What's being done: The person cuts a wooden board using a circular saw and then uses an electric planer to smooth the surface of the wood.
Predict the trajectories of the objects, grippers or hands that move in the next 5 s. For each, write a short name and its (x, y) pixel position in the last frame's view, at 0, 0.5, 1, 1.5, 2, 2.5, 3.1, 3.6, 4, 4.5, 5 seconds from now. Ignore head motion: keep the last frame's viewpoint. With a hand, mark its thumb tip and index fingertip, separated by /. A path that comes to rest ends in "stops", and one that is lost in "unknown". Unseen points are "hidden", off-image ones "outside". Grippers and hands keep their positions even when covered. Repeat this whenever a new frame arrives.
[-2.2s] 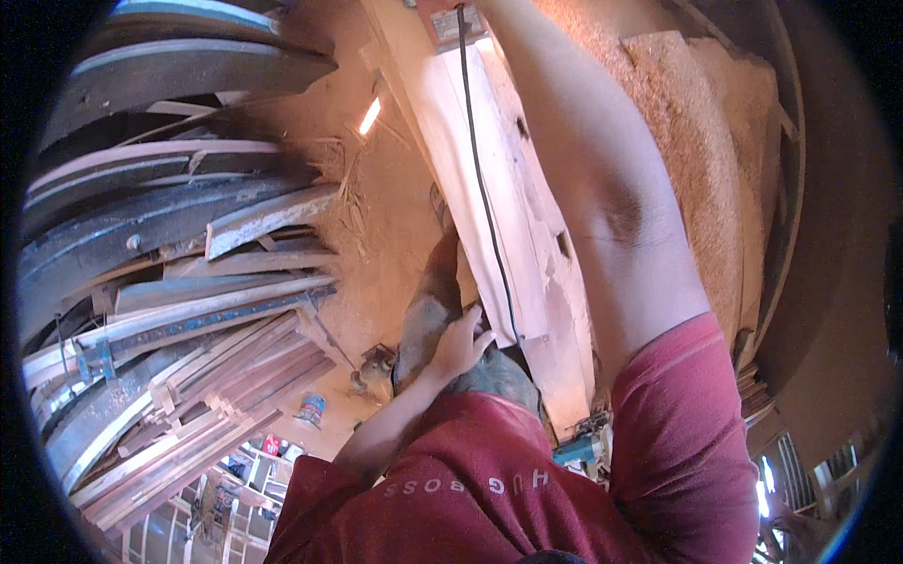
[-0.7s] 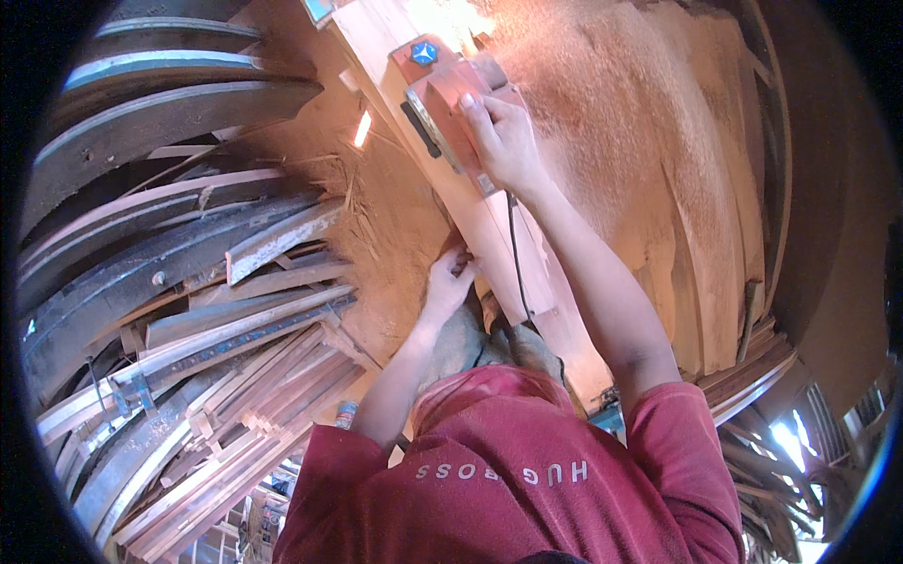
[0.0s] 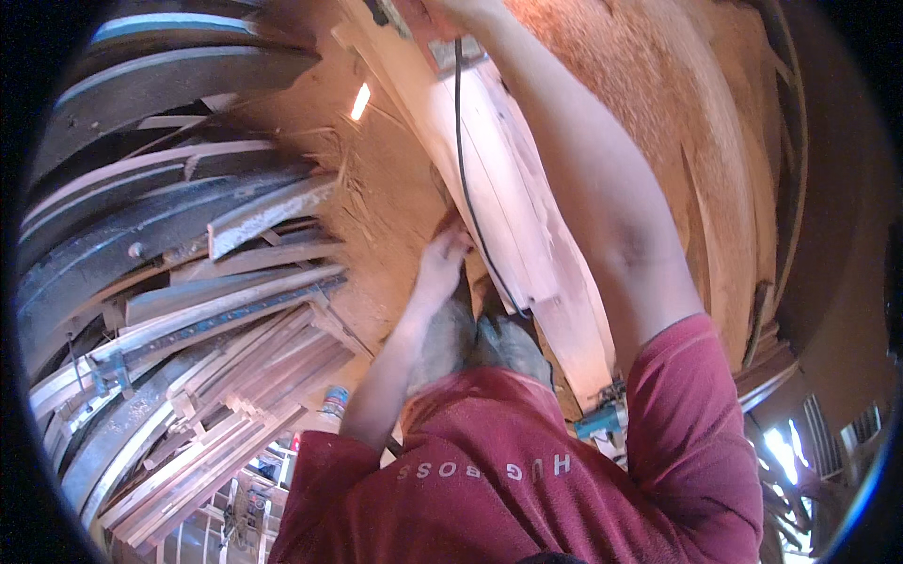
orange electric planer: (430, 20) (567, 311) (533, 210) outside (496, 98) (594, 338) (523, 300) (378, 39) (350, 11) (539, 326) (448, 162)
pale wooden board: (460, 134) (440, 117) (440, 110) (459, 126) (460, 134) (480, 123) stops
left hand: (464, 234)/(465, 238) (468, 231)/(467, 214) (472, 242)/(469, 225) (478, 251)/(474, 234) (470, 255)/(475, 249) (476, 264)/(483, 250) (527, 348)/(535, 336) (473, 268)/(468, 264) (395, 243)/(403, 248) (434, 309)/(428, 312) (392, 275)/(392, 278)
right hand: outside (585, 350)/(578, 340) (564, 235)/(554, 243) outside (530, 46)/(501, 63) (606, 369)/(592, 357) (533, 347)/(531, 330) (376, 20)/(397, 47) outside (548, 367)/(547, 347) (459, 194)/(465, 200)

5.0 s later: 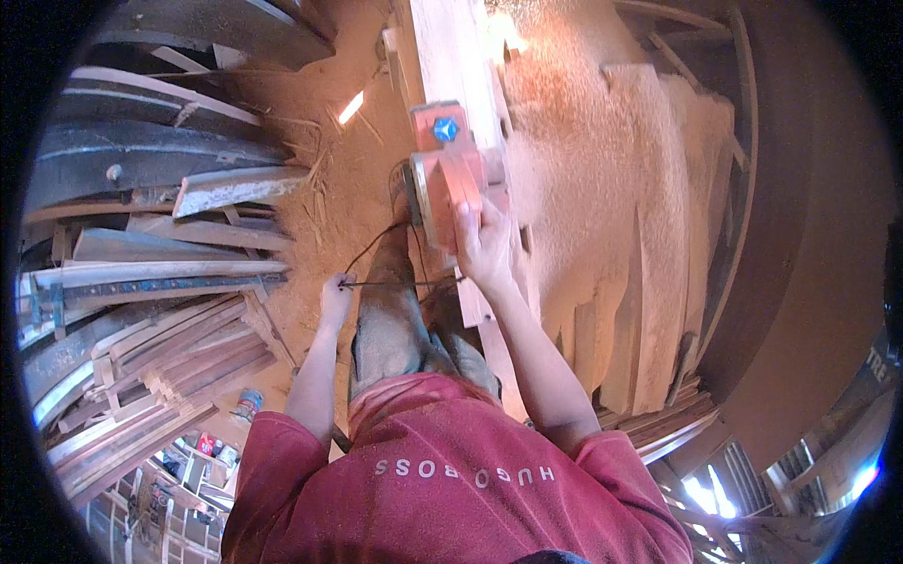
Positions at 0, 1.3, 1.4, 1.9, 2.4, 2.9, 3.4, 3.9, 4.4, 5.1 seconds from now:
orange electric planer: (453, 178) (476, 339) (470, 317) (447, 90) outside (562, 411) (558, 442) (551, 423) (523, 363) (508, 305)
pale wooden board: (464, 148) (464, 148) (464, 148) (464, 148) (464, 148) (446, 147) (503, 252) (460, 183) (453, 177) (455, 171)
left hand: (350, 276)/(349, 280) (385, 320)/(375, 320) (377, 311)/(368, 314) (347, 252)/(346, 256) (370, 193)/(371, 201) (496, 119)/(433, 69) (509, 295)/(569, 292) (462, 189)/(506, 219) (411, 199)/(411, 170) (450, 310)/(445, 291)
right hand: (457, 206)/(456, 214) (478, 382)/(476, 369) (474, 360)/(472, 350) (447, 100)/(446, 123) outside (584, 425)/(561, 424) (574, 460)/(556, 451) (568, 446)/(551, 440) (535, 395)/(520, 383) (518, 337)/(513, 337)

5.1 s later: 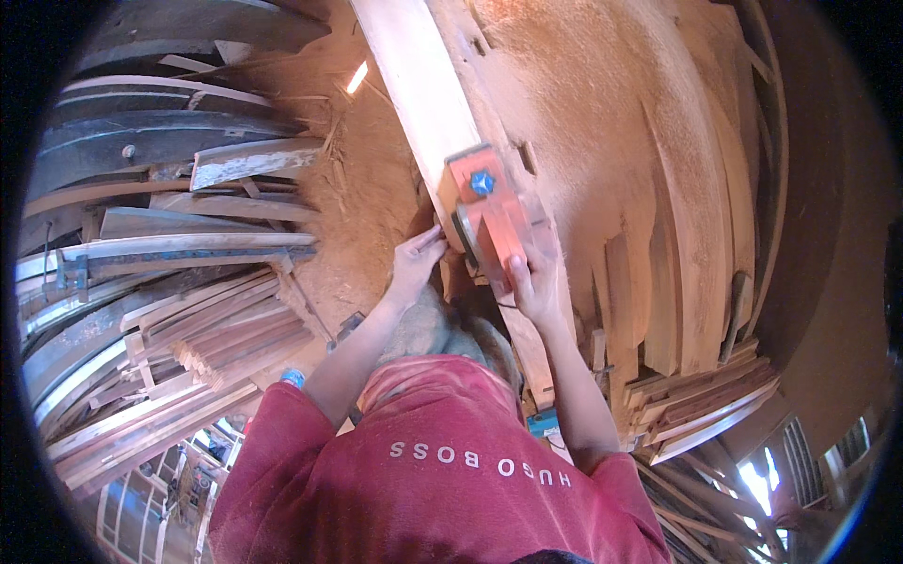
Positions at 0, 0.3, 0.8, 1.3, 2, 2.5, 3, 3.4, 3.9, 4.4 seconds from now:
orange electric planer: (495, 221) (453, 115) (422, 28) (515, 272) (402, 5) outside (491, 202) (503, 233) (425, 51) outside
left hand: (443, 244)/(440, 227) (453, 249)/(445, 231) (445, 244)/(442, 233) (444, 237)/(437, 223) (451, 249)/(451, 242) (451, 252)/(449, 245) (437, 232)/(445, 224) (439, 233)/(443, 228) (444, 241)/(443, 239) (446, 246)/(442, 250)
right hand: (509, 257)/(510, 263) (471, 124)/(470, 149) outside/(411, 13) (536, 312)/(527, 308) outside/(419, 18) outside (513, 230)/(509, 244) (521, 272)/(514, 273) (437, 49)/(443, 83) outside

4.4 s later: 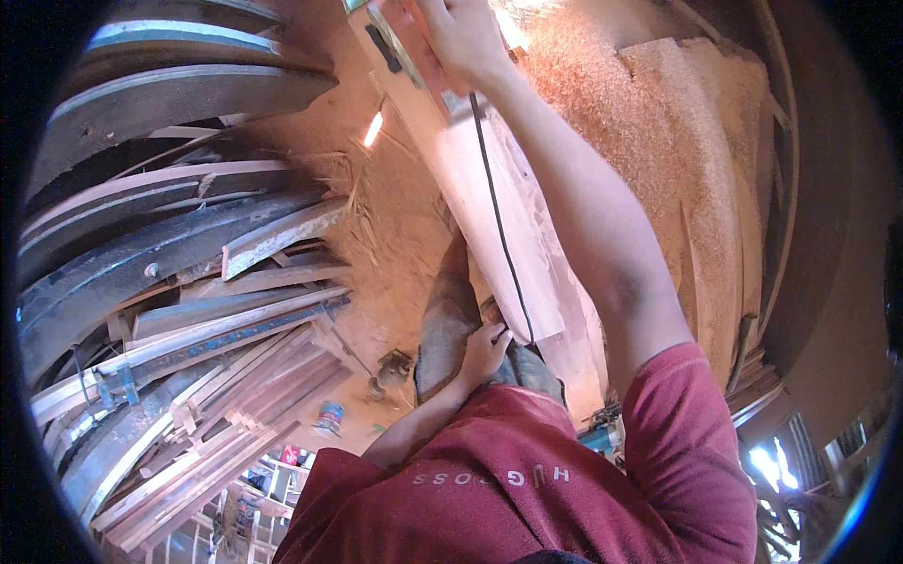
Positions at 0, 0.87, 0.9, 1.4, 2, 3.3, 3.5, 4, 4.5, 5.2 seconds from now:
orange electric planer: (423, 37) (540, 361) (538, 357) (478, 237) (393, 76) (654, 436) (651, 432) (655, 434) (657, 432) (579, 377)
pale wooden board: (473, 176) (498, 216) (498, 214) (483, 167) (494, 174) (588, 455) (587, 500) (602, 491) (584, 377) (505, 219)
left hand: (508, 332)/(503, 333) (448, 275)/(491, 281) (448, 275)/(492, 281) (453, 275)/(499, 278) (471, 277)/(507, 292) (512, 483)/(549, 451) (510, 514)/(542, 491) (524, 509)/(559, 483) (516, 417)/(539, 373) (471, 302)/(491, 290)
right hand: outside/(422, 14) (547, 401)/(544, 385) (546, 398)/(544, 383) (493, 270)/(493, 262) (389, 52)/(403, 77) (673, 447)/(659, 448) (671, 443)/(657, 444) (678, 445)/(665, 441) (673, 448)/(664, 441) (590, 399)/(581, 387)

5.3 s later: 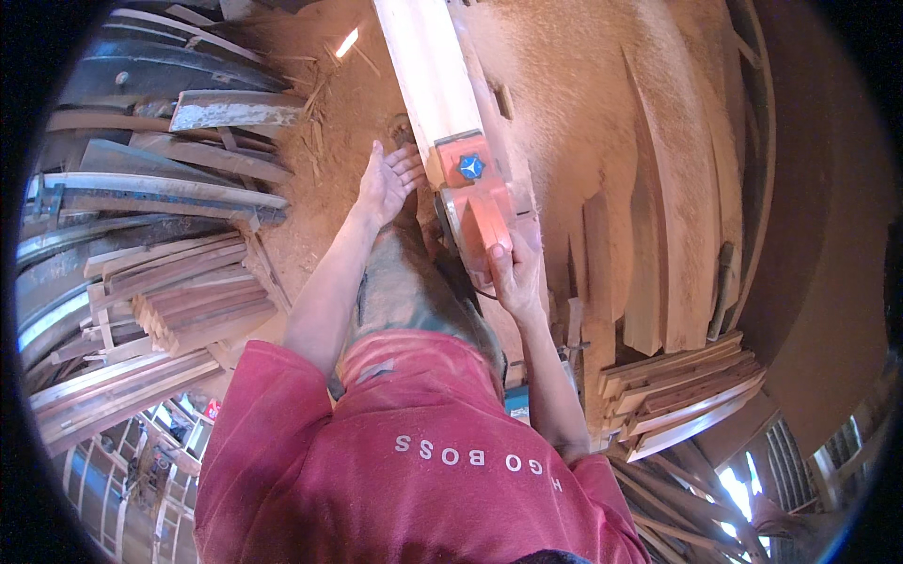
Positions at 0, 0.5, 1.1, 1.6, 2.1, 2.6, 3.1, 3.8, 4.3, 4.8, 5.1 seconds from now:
orange electric planer: (481, 211) (481, 200) (435, 30) (484, 209) (443, 64) outside outside (465, 221) (418, 86) outside outside
pale wooden board: (426, 59) (427, 57) (428, 48) (428, 58) (425, 35) (429, 43) (436, 42) (436, 70) (424, 43) (433, 41) (426, 45)
left hand: (375, 141)/(413, 147) (363, 137)/(415, 144) (368, 137)/(421, 142) (365, 138)/(416, 146) (368, 139)/(417, 150) (374, 137)/(419, 160) (382, 134)/(426, 160) (360, 102)/(409, 109) (360, 109)/(413, 116) (374, 109)/(419, 132) (378, 119)/(426, 129)
right hand: (493, 247)/(491, 241) (492, 238)/(489, 231) (442, 12)/(444, 37) (487, 247)/(486, 238) (450, 74)/(453, 95) outside unknown

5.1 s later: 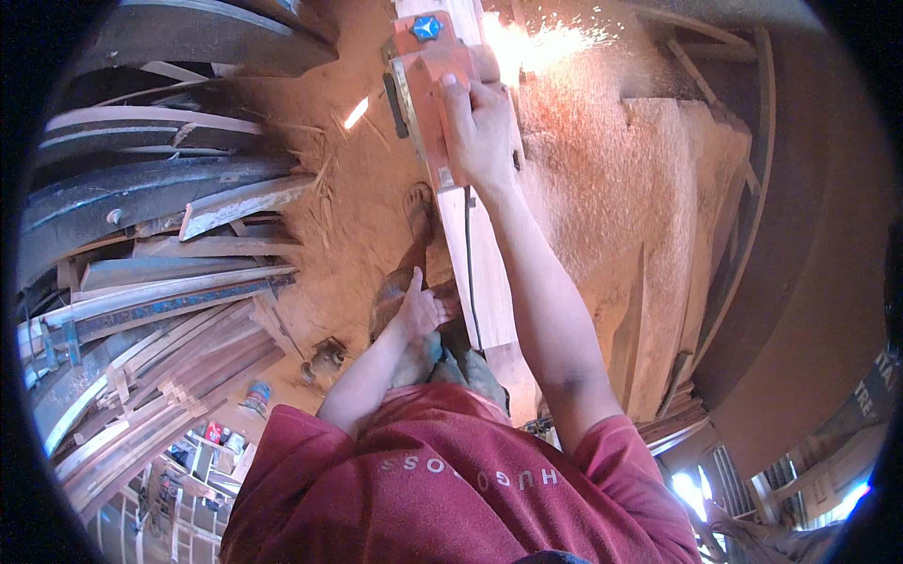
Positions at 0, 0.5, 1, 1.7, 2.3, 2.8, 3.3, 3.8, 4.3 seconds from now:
orange electric planer: (440, 93) (452, 60) (581, 419) (582, 435) (587, 446) (587, 447) (564, 420) (503, 369) (505, 366)
pale wooden board: (460, 183) (470, 188) (447, 183) (553, 528) (561, 517) (556, 526) (468, 251) (468, 232) (461, 223)
left hand: (417, 267)/(464, 285) (415, 270)/(454, 284) (465, 312)/(461, 312) (479, 541)/(510, 512) (484, 531)/(516, 495) (485, 544)/(521, 505) (454, 326)/(454, 318) (423, 309)/(442, 295) (414, 306)/(441, 299)
right hand: (445, 81)/(451, 112) outside (602, 420)/(586, 432) (599, 443)/(583, 449) (608, 451)/(591, 454) (609, 455)/(595, 453) (579, 439)/(563, 434) (510, 396)/(505, 381) (513, 394)/(506, 380)

